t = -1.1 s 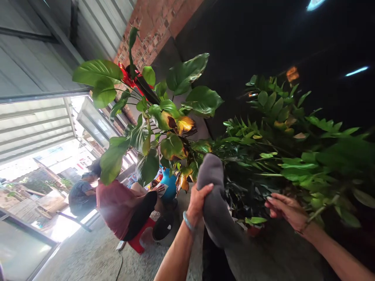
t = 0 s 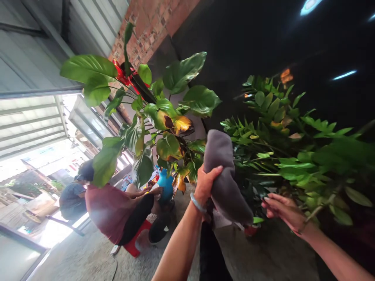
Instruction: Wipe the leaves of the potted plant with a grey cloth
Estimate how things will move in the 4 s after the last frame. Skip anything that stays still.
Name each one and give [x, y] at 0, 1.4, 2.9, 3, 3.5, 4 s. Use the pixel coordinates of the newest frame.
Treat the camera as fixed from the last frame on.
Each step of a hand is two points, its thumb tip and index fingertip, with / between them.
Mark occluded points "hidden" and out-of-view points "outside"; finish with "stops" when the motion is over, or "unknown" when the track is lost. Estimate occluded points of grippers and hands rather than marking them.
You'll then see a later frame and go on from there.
grey cloth: [225, 178] [232, 212] hidden [198, 219] [197, 226] [204, 233]
left hand: [226, 171]/[223, 167] [234, 215]/[235, 206] unknown

